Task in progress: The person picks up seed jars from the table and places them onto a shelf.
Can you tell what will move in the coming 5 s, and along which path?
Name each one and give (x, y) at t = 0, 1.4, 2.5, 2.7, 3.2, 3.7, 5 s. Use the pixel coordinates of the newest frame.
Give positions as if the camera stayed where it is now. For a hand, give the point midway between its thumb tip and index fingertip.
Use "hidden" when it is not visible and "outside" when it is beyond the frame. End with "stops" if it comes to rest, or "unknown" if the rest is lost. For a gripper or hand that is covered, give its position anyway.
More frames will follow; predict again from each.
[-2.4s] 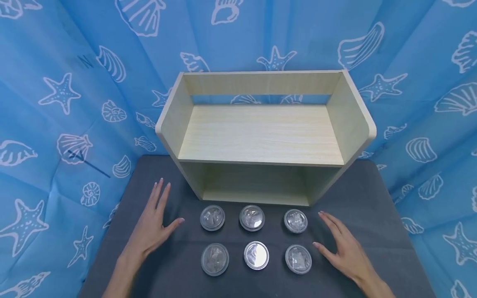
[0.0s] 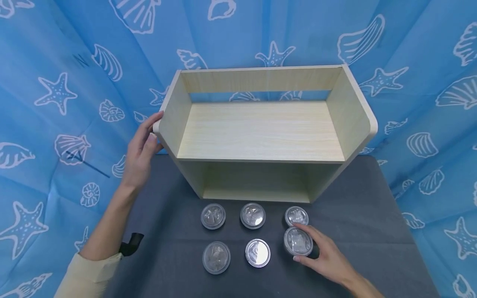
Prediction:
clear seed jar with red label: (297, 242) (278, 192) (239, 137) (232, 128) (214, 115) (205, 112) (201, 114)
left hand: (164, 124) (167, 110) stops
right hand: (298, 241) (279, 192) (238, 133) (230, 125) (214, 110) (206, 106) (208, 106)

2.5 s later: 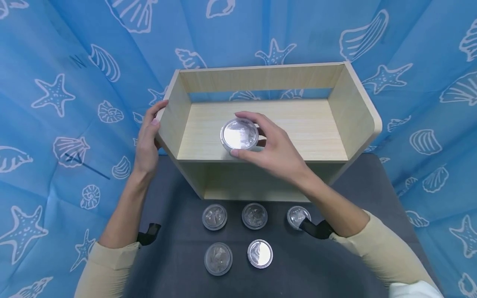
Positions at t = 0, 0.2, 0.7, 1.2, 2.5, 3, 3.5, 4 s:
clear seed jar with red label: (239, 137) (232, 129) (213, 115) (205, 112) (201, 114) stops
right hand: (239, 134) (231, 126) (214, 110) (206, 106) (208, 106) (227, 112) (252, 126) (274, 146)

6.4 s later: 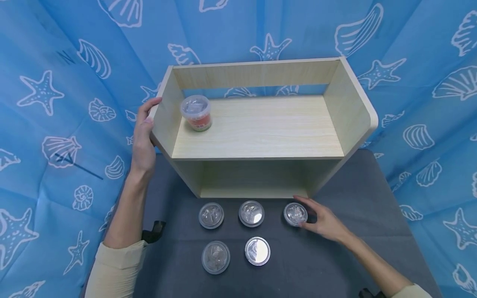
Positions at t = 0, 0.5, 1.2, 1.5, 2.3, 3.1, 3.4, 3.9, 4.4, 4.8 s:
clear seed jar with red label: (295, 214) (295, 214) (290, 215) (288, 214) (284, 198) (276, 172) (277, 160) (269, 136) (265, 116) (258, 110)
right hand: (301, 211) (300, 215) (294, 214) (293, 214) (289, 197) (280, 171) (279, 160) (271, 133) (268, 111) (261, 104)

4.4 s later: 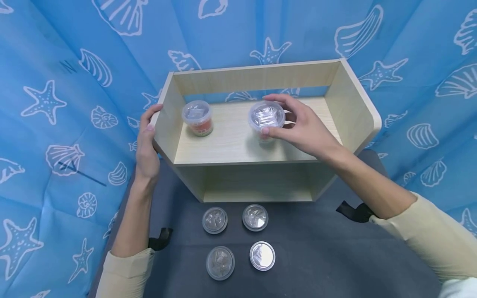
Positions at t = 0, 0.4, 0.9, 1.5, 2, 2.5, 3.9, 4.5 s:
clear seed jar with red label: (266, 121) (259, 114) (250, 112) stops
right hand: (268, 115) (261, 108) (252, 104) (252, 103) (253, 105) (263, 111) (280, 172) (279, 199)

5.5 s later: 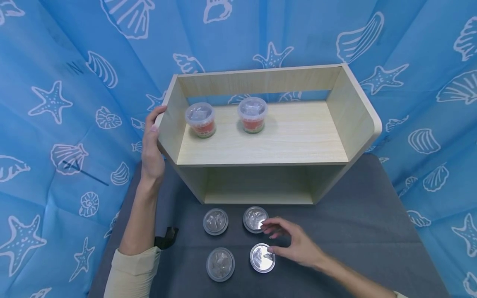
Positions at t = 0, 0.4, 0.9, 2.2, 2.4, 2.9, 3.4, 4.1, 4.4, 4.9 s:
clear seed jar with red label: (262, 257) (262, 257) (262, 257) (263, 256) (263, 255) (266, 249) (272, 232) (285, 216) (290, 205) (296, 183)
right hand: (269, 237) (268, 244) (266, 250) (265, 256) (265, 256) (267, 249) (273, 232) (287, 215) (292, 203) (300, 181)

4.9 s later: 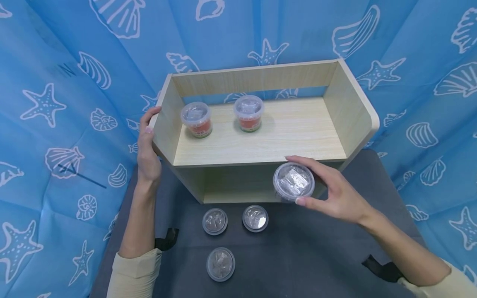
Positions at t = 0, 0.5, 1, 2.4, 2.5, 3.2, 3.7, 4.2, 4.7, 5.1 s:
clear seed jar with red label: (293, 182) (299, 156) (299, 135) (298, 113) stops
left hand: (159, 117) (159, 117) (159, 118) (160, 118) (159, 117) (158, 127) (159, 155) (169, 183) (190, 203) (211, 222)
right hand: (297, 180) (303, 153) (305, 128) (309, 104) (309, 104) (316, 94) (330, 92) (359, 96) (374, 99) (374, 107)

